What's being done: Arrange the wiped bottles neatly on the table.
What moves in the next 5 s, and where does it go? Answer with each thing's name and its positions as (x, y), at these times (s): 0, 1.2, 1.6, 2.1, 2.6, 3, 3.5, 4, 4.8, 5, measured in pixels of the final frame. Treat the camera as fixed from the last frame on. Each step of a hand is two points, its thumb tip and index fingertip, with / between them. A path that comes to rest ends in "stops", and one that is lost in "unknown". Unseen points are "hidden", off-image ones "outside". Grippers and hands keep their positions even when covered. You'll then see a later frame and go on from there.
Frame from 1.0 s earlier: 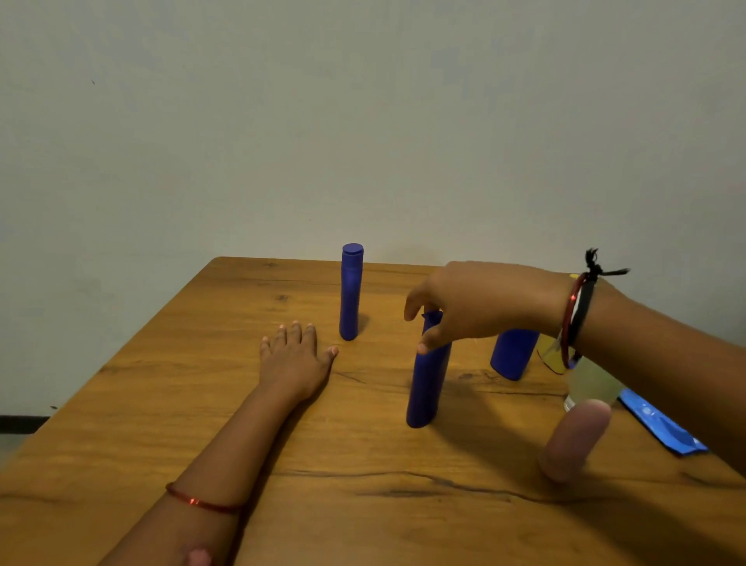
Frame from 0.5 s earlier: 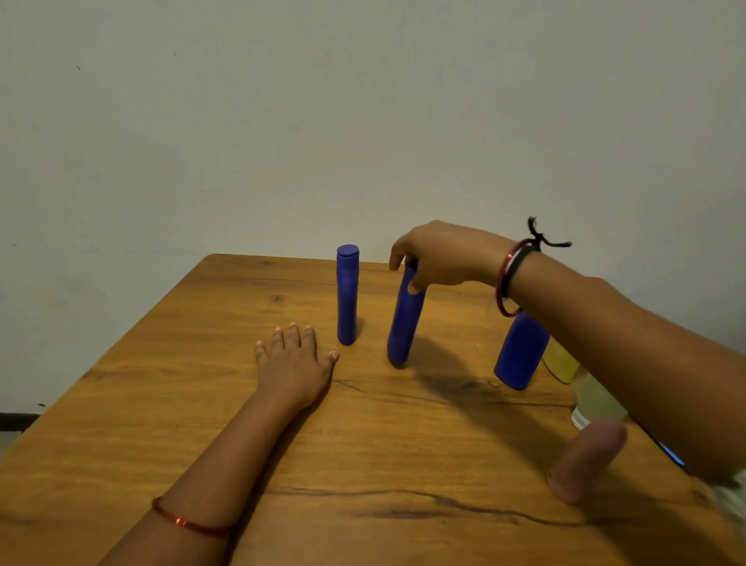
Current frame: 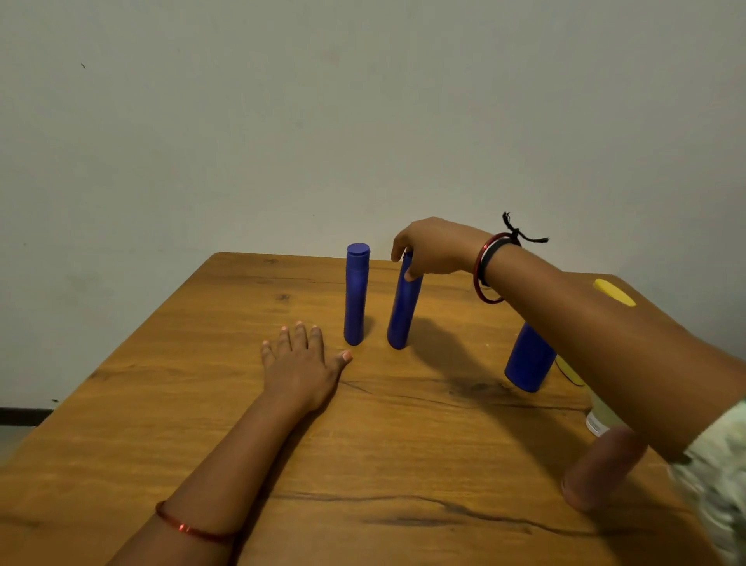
blue bottle: (535, 351) (541, 344) (517, 324) (452, 302) stops
yellow bottle: (590, 335) (590, 335) (590, 335) (590, 335) (590, 335) (590, 335) (587, 341) (500, 309) (493, 305) (493, 305)
left hand: (347, 348)/(316, 320) (459, 400)/(442, 357) (453, 400)/(430, 349) (450, 397)/(424, 347) (450, 400)/(424, 345) (483, 433)/(460, 371) (491, 417)/(466, 366) stops
right hand: (405, 273)/(391, 252) (516, 310)/(512, 279) (512, 299)/(504, 280) (437, 273)/(438, 253) (440, 270)/(440, 246) (510, 321)/(503, 301) (581, 308)/(578, 276) (496, 279)/(491, 251) (481, 261)/(505, 223) (534, 253)/(558, 224)

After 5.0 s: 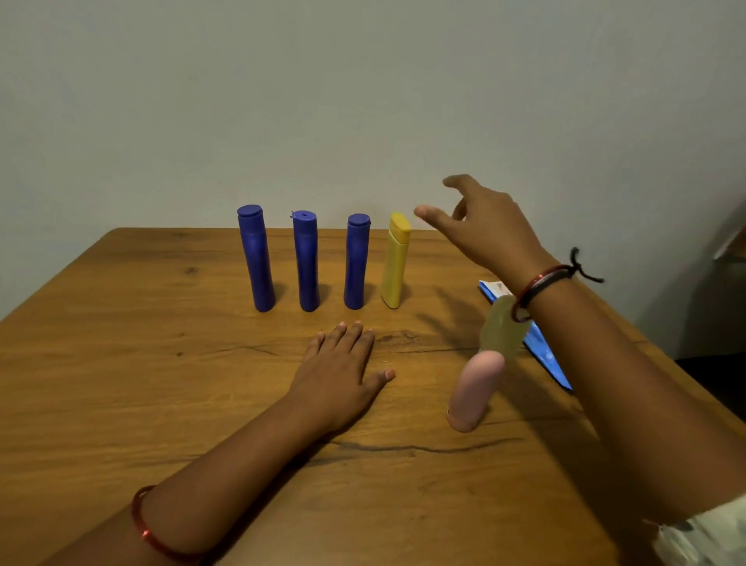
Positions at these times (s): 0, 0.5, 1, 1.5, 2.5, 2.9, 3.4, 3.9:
pale green squeeze bottle: (504, 329) (503, 331) (469, 301) (444, 272) stops
pink squeeze bottle: (476, 390) (476, 390) (476, 390) (476, 390) (491, 400) (482, 310) (478, 273) (478, 273)
right hand: (418, 204)/(446, 178) (474, 299)/(472, 272) (449, 290)/(455, 280) (424, 262)/(436, 239) (497, 444)/(449, 387) (467, 329)/(467, 302) (463, 288)/(471, 269) (522, 302)/(513, 284)

